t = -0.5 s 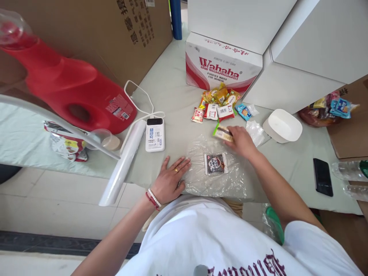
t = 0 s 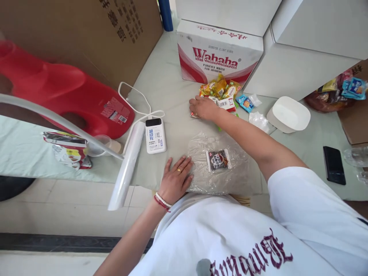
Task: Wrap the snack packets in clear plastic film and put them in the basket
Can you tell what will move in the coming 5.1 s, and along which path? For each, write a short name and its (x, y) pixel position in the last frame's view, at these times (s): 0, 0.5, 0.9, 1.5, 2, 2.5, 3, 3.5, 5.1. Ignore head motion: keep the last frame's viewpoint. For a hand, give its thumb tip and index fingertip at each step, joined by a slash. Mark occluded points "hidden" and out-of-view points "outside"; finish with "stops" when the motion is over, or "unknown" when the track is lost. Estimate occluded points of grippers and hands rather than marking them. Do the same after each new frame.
red and cream snack packet: (194, 113) (216, 145) (219, 157) (217, 160) (216, 162) (216, 160) (220, 160) (216, 160) (238, 152)
dark brown snack packet: (218, 159) (218, 159) (218, 159) (218, 159) (218, 155) (215, 153) (216, 154) (216, 154) (241, 154)
clear plastic film sheet: (219, 166) (216, 170) (216, 167) (217, 164) (215, 157) (216, 157) (219, 156) (217, 161) (240, 154)
left hand: (191, 175)/(193, 163) (206, 153)/(209, 145) (200, 153)/(199, 138) (193, 195)/(199, 184) (190, 156)/(187, 162) (197, 164)/(204, 154) (214, 157)/(216, 154) (184, 157)/(182, 156) (233, 165)/(227, 148)
right hand: (195, 110)/(192, 112) (219, 142)/(218, 144) (223, 154)/(219, 155) (235, 196)/(232, 184) (241, 156)/(240, 159) (218, 136)/(214, 132) (218, 147)/(219, 147) (221, 169)/(209, 162) (239, 151)/(236, 143)

